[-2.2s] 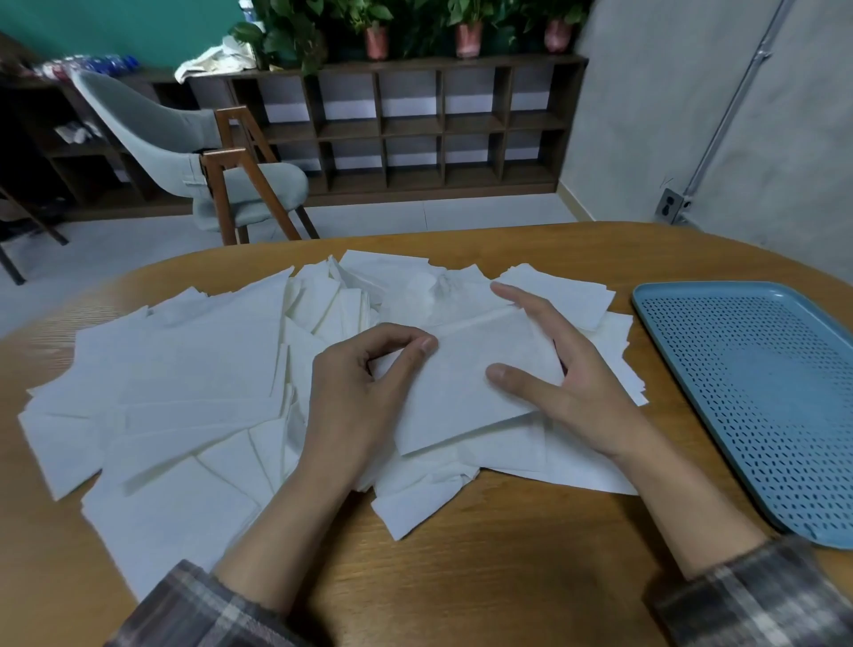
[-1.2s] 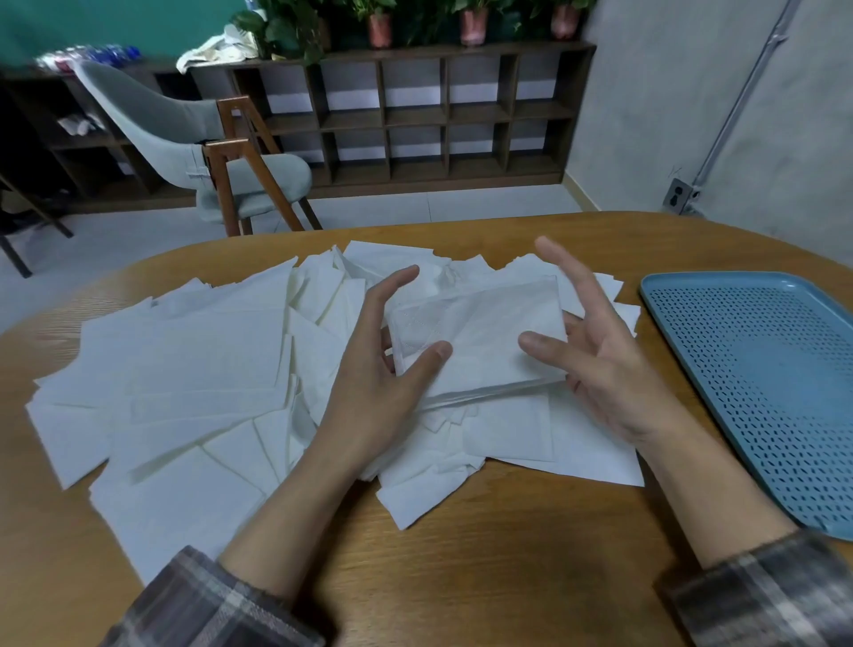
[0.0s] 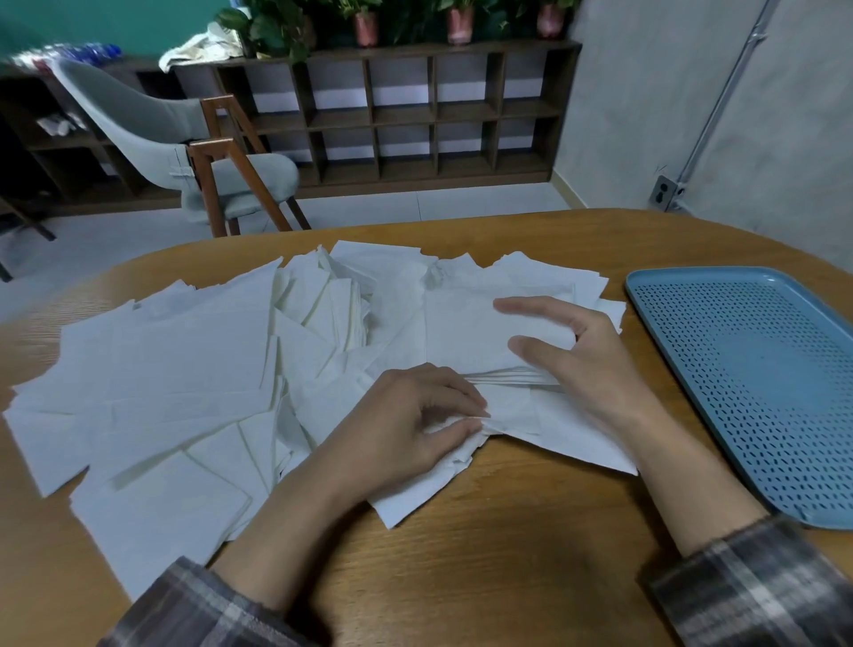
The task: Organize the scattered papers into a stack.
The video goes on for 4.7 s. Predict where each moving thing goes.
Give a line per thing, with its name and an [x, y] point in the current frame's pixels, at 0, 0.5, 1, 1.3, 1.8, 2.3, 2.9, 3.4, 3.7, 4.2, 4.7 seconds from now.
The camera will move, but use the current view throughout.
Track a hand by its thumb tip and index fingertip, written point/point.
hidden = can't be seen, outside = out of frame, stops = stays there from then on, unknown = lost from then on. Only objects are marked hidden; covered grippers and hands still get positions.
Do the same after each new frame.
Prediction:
stack of white paper napkins: [498, 334] [513, 314] [537, 323] [529, 356] [491, 381] [468, 380] [474, 347] [466, 338] [496, 326] [502, 324] [505, 300]
white paper napkin: [504, 411] [477, 358] [463, 334] [457, 321] [460, 364] [458, 370] hidden hidden hidden hidden hidden
white paper napkin: [566, 430] [566, 430] [566, 430] [566, 430] [566, 430] [566, 430] [566, 430] [566, 430] [566, 430] [566, 430] [485, 382]
left hand: [481, 421]/[490, 412] [450, 351]/[451, 362] [478, 368]/[447, 310] [426, 331]/[386, 278] [431, 353]/[448, 347] [421, 354]/[446, 343] [407, 292]/[416, 278] [435, 338]/[408, 277] [439, 352]/[420, 289] [493, 426]/[489, 404] [435, 352]/[436, 337]
right hand: [515, 341]/[498, 306] [525, 331]/[506, 295] [507, 327]/[506, 322] [509, 321]/[511, 322] [484, 350]/[470, 310] [484, 351]/[463, 320] [495, 339]/[513, 243] [496, 348]/[479, 313] [512, 329]/[500, 297] [514, 328]/[500, 299] [530, 323]/[510, 285]

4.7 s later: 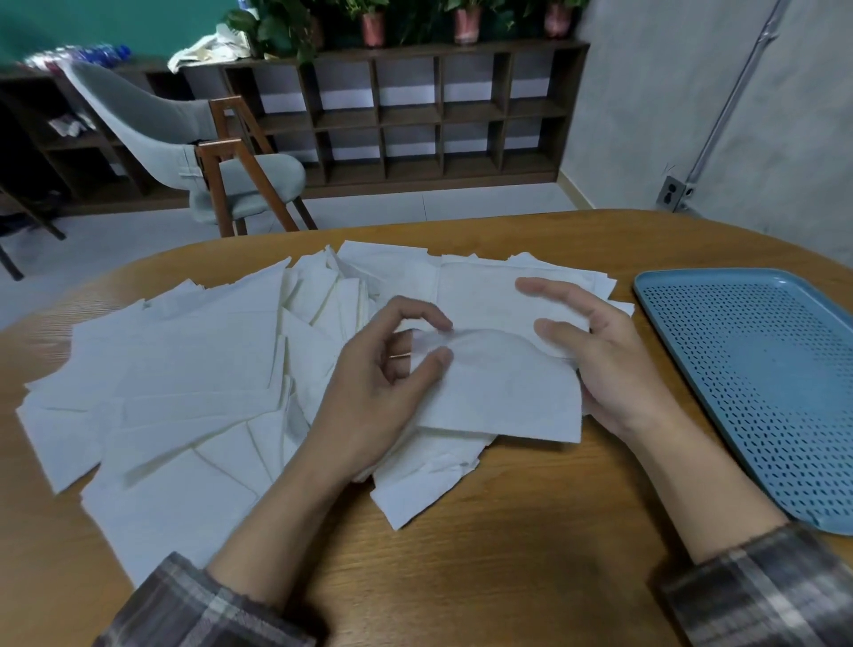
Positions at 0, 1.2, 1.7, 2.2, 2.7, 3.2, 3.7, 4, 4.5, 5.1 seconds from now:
stack of white paper napkins: [513, 302] [476, 350] [464, 345] [475, 348] [484, 347] [527, 306] [537, 298] [534, 299] [531, 317] [490, 358]
white paper napkin: [496, 384] [472, 345] hidden hidden hidden hidden hidden hidden hidden hidden
white paper napkin: hidden hidden hidden hidden hidden [449, 381] [466, 372] [497, 394] [478, 350] [477, 350]
left hand: [443, 353]/[444, 338] [446, 346]/[443, 314] [436, 336]/[406, 274] [444, 342]/[425, 289] [421, 326]/[417, 298] [470, 399]/[453, 366] [456, 385]/[457, 389] [470, 410]/[479, 412] [410, 324]/[429, 326] [431, 343]/[438, 335]
right hand: [538, 324]/[518, 286] [490, 345]/[512, 249] [490, 358]/[513, 252] [502, 360]/[482, 325] [511, 360]/[493, 324] [542, 322]/[533, 277] [548, 316]/[541, 274] [547, 314]/[538, 276] [543, 299]/[504, 303] [504, 344]/[498, 277]

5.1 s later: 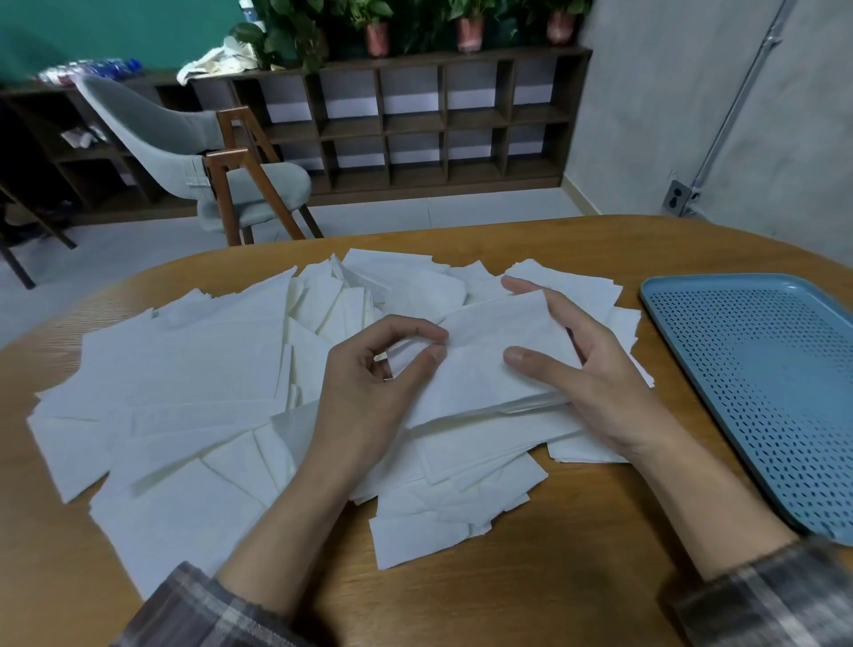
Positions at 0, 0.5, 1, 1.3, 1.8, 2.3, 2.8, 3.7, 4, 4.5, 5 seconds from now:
stack of white paper napkins: [496, 367] [493, 347] [478, 352] [519, 325] [517, 330] [504, 322] [505, 351] [489, 358] [464, 355] [512, 336] [510, 338]
white paper napkin: [482, 359] [490, 342] hidden hidden hidden hidden hidden hidden hidden hidden hidden
white paper napkin: [493, 443] [493, 443] [493, 443] [493, 443] [509, 415] [488, 372] [478, 373] [485, 350] hidden hidden hidden
left hand: [436, 352]/[443, 344] [438, 334]/[404, 287] [446, 347]/[422, 281] [481, 391]/[460, 331] [501, 438]/[498, 432] [449, 355]/[452, 354] [437, 346]/[430, 325] [427, 313]/[411, 293] [428, 336]/[408, 295] [470, 375]/[424, 298] [498, 455]/[496, 426]
right hand: [509, 353]/[503, 286] [514, 343]/[541, 244] [512, 370]/[493, 331] [535, 335]/[524, 301] [533, 339]/[518, 313] [509, 347]/[497, 344] [511, 350]/[493, 325] [518, 353]/[524, 261] [521, 348]/[507, 275] [526, 340]/[511, 312] [526, 342]/[510, 321]

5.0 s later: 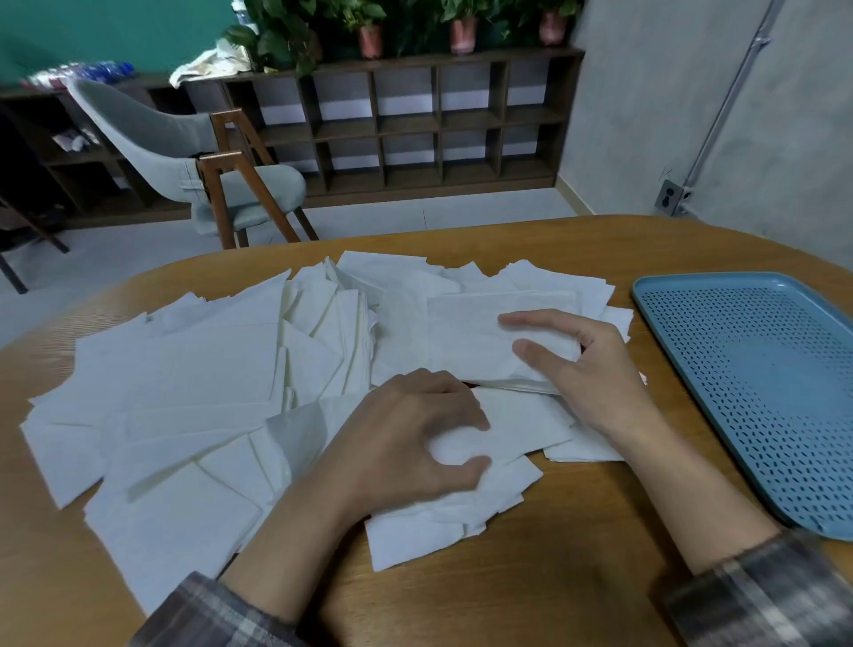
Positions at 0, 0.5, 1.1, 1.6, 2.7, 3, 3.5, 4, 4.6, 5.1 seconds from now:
stack of white paper napkins: [504, 339] [504, 336] [491, 321] [478, 367] [466, 354] [472, 355] [505, 332] [486, 331] [477, 372] [481, 351]
white paper napkin: [504, 424] [484, 403] [473, 386] [469, 360] hidden hidden hidden hidden hidden hidden
white paper napkin: hidden hidden [479, 438] [479, 438] [479, 438] [479, 438] [479, 438] [476, 388] [458, 365] [473, 345]
left hand: [492, 454]/[491, 426] [448, 389]/[463, 391] [424, 344]/[445, 349] [436, 345]/[427, 310] [431, 340]/[404, 290] [438, 347]/[415, 286] [503, 465]/[499, 421] [447, 360]/[459, 355] [430, 343]/[411, 305] [430, 328]/[379, 278]
right hand: [519, 342]/[503, 321] [533, 341]/[507, 316] [507, 345]/[484, 328] [498, 353]/[495, 284] [520, 367]/[490, 310] [502, 367]/[479, 329] [517, 341]/[506, 304] [489, 367]/[475, 346] [486, 365]/[481, 305] [499, 355]/[518, 260]

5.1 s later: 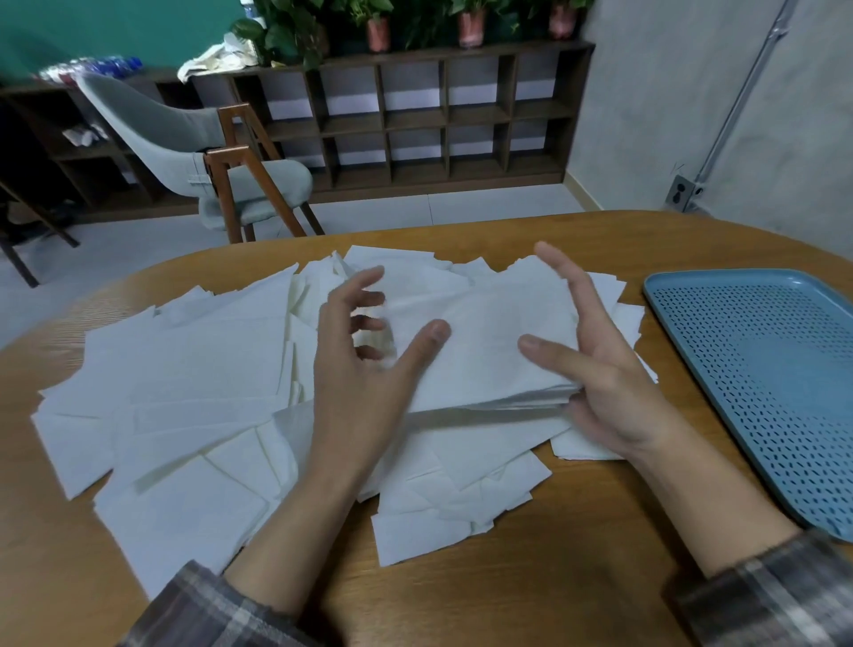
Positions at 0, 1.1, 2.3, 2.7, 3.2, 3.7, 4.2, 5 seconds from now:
stack of white paper napkins: [490, 347] [517, 325] [537, 317] [535, 306] [481, 365] [488, 350] [480, 352] [521, 335]
white paper napkin: [490, 443] [490, 443] [456, 360] [465, 369] [471, 362] [488, 350] hidden hidden
left hand: [440, 323]/[388, 272] [517, 461]/[503, 427] [406, 320]/[426, 324] [407, 340]/[438, 332] [449, 348]/[453, 324] [428, 310]/[433, 294] [445, 340]/[419, 285] [450, 394]/[461, 370]
right hand: [509, 350]/[529, 254] [534, 333]/[520, 302] [522, 338]/[512, 317] [541, 355]/[502, 311] [503, 349]/[488, 298] [516, 344]/[541, 245] [505, 366]/[492, 334] [541, 334]/[518, 314]

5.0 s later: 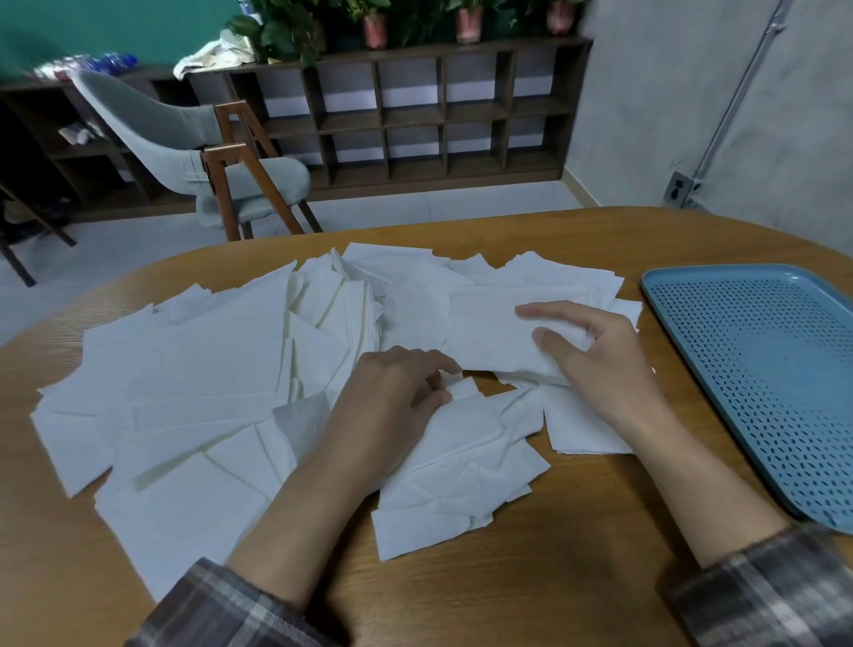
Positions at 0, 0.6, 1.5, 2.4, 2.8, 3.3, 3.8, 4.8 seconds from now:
stack of white paper napkins: [520, 331] [518, 316] [487, 348] [485, 351] [473, 344] [514, 325] [513, 326] [508, 306]
white paper napkin: [446, 427] [471, 383] [481, 351] hidden hidden hidden hidden hidden
white paper napkin: hidden hidden [434, 439] [434, 439] [434, 439] [434, 439] [446, 413] [473, 373]
left hand: [449, 390]/[460, 366] [460, 355]/[445, 307] [433, 320]/[397, 281] [455, 340]/[450, 317] [430, 337]/[425, 313] [466, 396]/[444, 344] [449, 393]/[451, 383] [463, 355]/[443, 316]
right hand: [540, 330]/[517, 310] [509, 330]/[506, 339] [512, 326]/[526, 244] [525, 326]/[538, 249] [526, 342]/[501, 309] [536, 330]/[520, 309] [533, 332]/[517, 312] [512, 330]/[510, 328]

